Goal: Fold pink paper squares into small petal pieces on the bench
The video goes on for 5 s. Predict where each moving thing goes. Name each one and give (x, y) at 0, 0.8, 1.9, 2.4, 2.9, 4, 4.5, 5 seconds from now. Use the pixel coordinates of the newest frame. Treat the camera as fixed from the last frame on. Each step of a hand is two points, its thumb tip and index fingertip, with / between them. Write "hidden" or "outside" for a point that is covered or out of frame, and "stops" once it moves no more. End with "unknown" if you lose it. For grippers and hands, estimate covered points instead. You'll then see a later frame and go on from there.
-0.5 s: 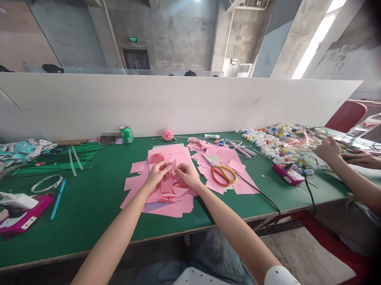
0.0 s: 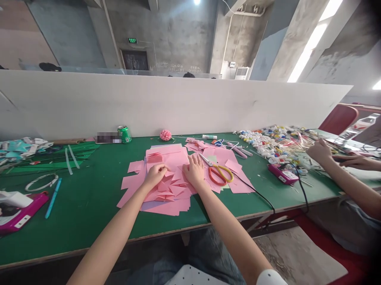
left hand: (166, 170)/(170, 172) (170, 168)/(172, 167) (176, 169)/(174, 162) (176, 170)/(175, 165) (173, 166)/(174, 163) (176, 170)/(177, 161) (175, 168)/(176, 161) (171, 164)/(173, 167)
right hand: (186, 165)/(187, 158) (184, 163)/(184, 163) (178, 164)/(178, 162) unknown

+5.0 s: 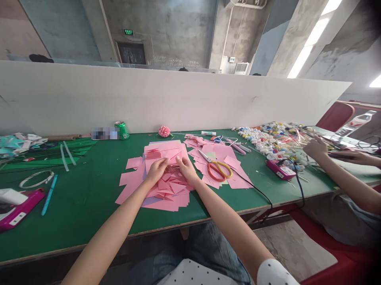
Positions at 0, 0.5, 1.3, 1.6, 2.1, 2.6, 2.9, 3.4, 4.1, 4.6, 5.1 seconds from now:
right hand: (177, 156)/(177, 163) (183, 157)/(184, 158) (182, 164)/(180, 152) (178, 163)/(175, 158) (178, 161)/(177, 159) (179, 161)/(178, 160) (179, 161)/(177, 161) stops

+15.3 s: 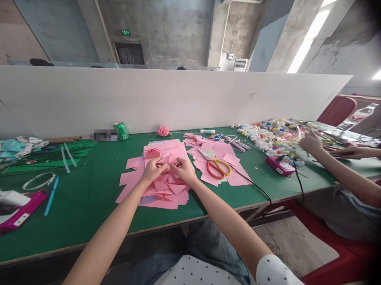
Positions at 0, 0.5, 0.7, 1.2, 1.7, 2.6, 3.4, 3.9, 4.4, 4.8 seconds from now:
left hand: (168, 164)/(165, 158) (170, 164)/(167, 158) (170, 163)/(166, 157) (169, 165)/(168, 164) (167, 165)/(169, 166) (168, 164)/(168, 165) (171, 163)/(169, 164) (170, 162)/(166, 164) (169, 160)/(166, 157) (168, 160)/(167, 158)

